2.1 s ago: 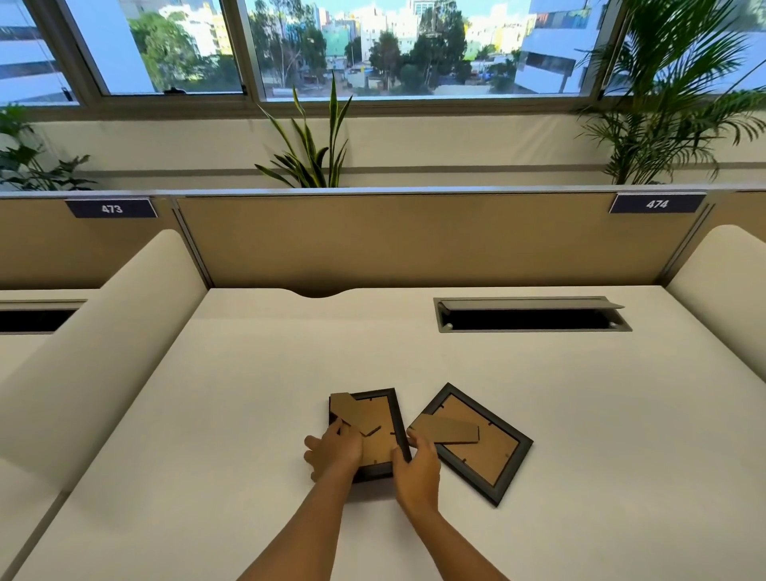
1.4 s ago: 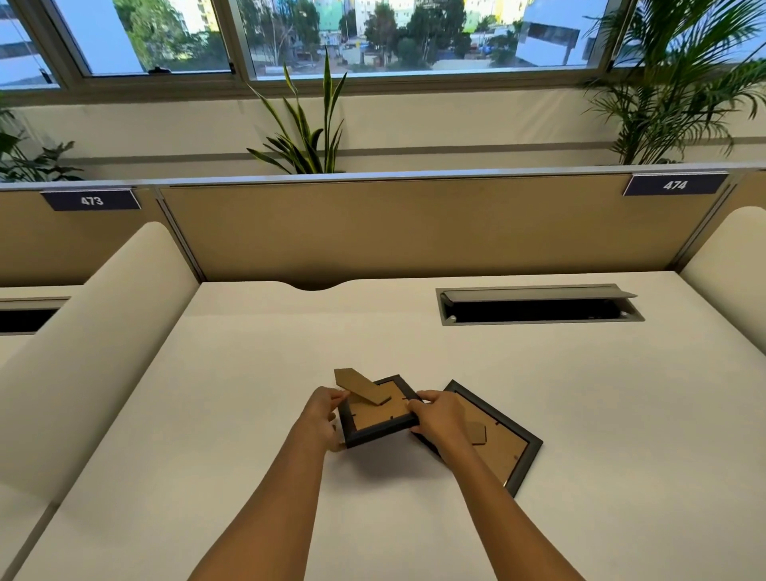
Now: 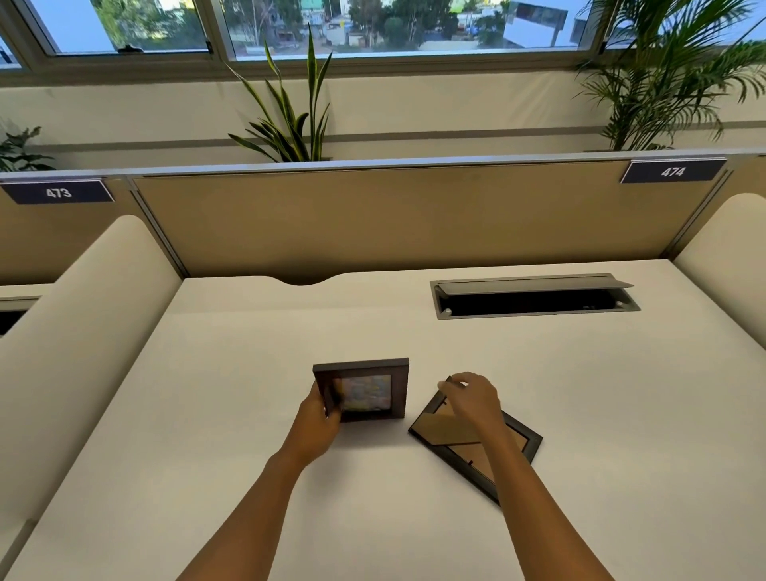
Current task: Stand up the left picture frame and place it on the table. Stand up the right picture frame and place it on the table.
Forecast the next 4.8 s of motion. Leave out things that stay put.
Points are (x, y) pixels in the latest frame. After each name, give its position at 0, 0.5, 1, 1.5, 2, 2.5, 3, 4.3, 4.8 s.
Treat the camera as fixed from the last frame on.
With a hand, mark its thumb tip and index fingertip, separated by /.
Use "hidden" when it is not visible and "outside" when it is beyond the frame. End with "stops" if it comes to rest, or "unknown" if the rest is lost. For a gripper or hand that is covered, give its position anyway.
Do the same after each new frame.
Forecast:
black picture frame: (476, 438) (477, 440) (478, 438) (491, 442) (497, 449) (487, 456) (482, 463) (475, 409) (467, 392)
left hand: (339, 404)/(342, 377) (342, 391)/(336, 366) (340, 386)/(297, 354) (435, 455)/(438, 424) (467, 466)/(479, 456) (460, 454)/(478, 445) (454, 468)/(465, 451) (442, 419)/(438, 403) (428, 426)/(422, 399)
right hand: (444, 388)/(453, 388) (446, 474)/(476, 395) (450, 469)/(471, 398) (462, 458)/(487, 409) (473, 458)/(490, 412) (484, 437)/(478, 426) (483, 433)/(484, 428) (505, 435)/(507, 417) (498, 419)/(501, 401)

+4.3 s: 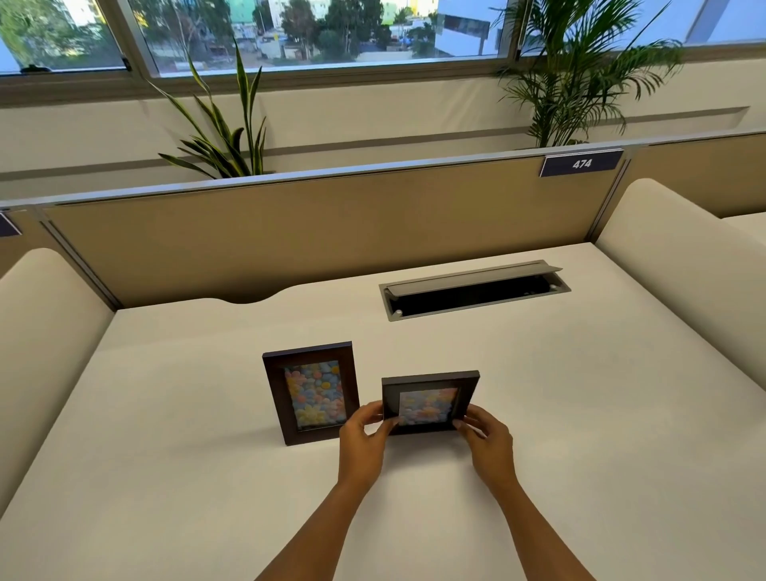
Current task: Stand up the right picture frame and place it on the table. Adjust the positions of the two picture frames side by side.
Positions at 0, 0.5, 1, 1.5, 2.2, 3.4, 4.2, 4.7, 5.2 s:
brown picture frame: (314, 393) (314, 393) (314, 393) (314, 393) (314, 393) (293, 386) (261, 337) (257, 323) (256, 323)
black picture frame: (427, 404) (418, 388) (412, 381) (407, 378) stops
left hand: (396, 418)/(391, 403) (384, 427)/(376, 402) (381, 426)/(369, 399) (384, 436)/(368, 405) (338, 438)/(305, 428) (291, 444)/(261, 424) (253, 390)/(232, 373) (251, 374)/(229, 357) (252, 374)/(229, 356)
right hand: (458, 425)/(457, 406) (451, 410)/(453, 392) (445, 405)/(448, 388) (441, 399)/(444, 384) (447, 421)/(462, 405) (331, 449)/(341, 409) (294, 399)/(306, 363) (290, 385)/(300, 350) (290, 385)/(301, 349)

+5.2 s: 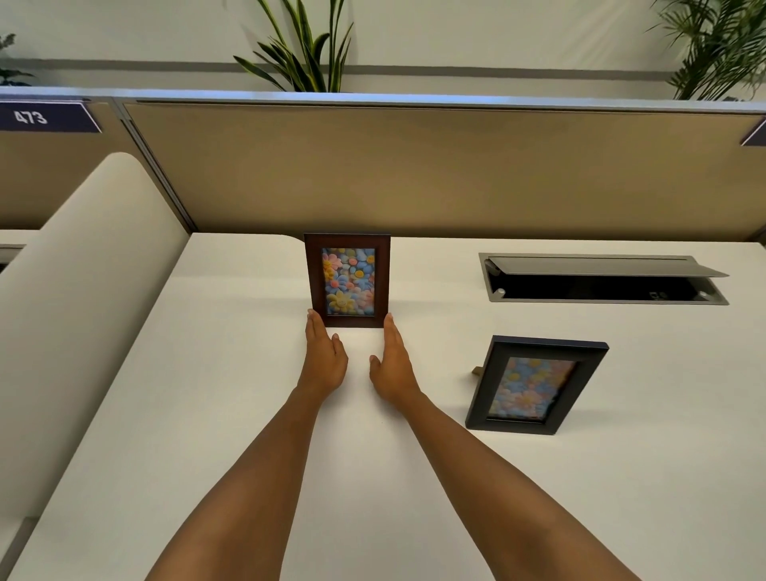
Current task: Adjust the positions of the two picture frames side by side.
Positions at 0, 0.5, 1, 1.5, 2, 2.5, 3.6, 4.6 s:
black picture frame: (531, 386) (531, 386) (531, 386) (531, 386) (525, 381) (487, 343) (438, 288) (433, 284)
left hand: (335, 335)/(311, 311) (346, 353)/(321, 331) (389, 411)/(379, 388) (470, 439)/(457, 408) (495, 448)/(473, 408) (463, 404)/(440, 368) (435, 368)/(399, 325) (432, 357)/(399, 324)
right hand: (374, 356)/(390, 317) (374, 368)/(392, 331) (424, 447)/(413, 426) (536, 451)/(576, 428) (534, 450)/(563, 417) (503, 410)/(528, 377) (454, 351)/(473, 320) (451, 346)/(469, 315)

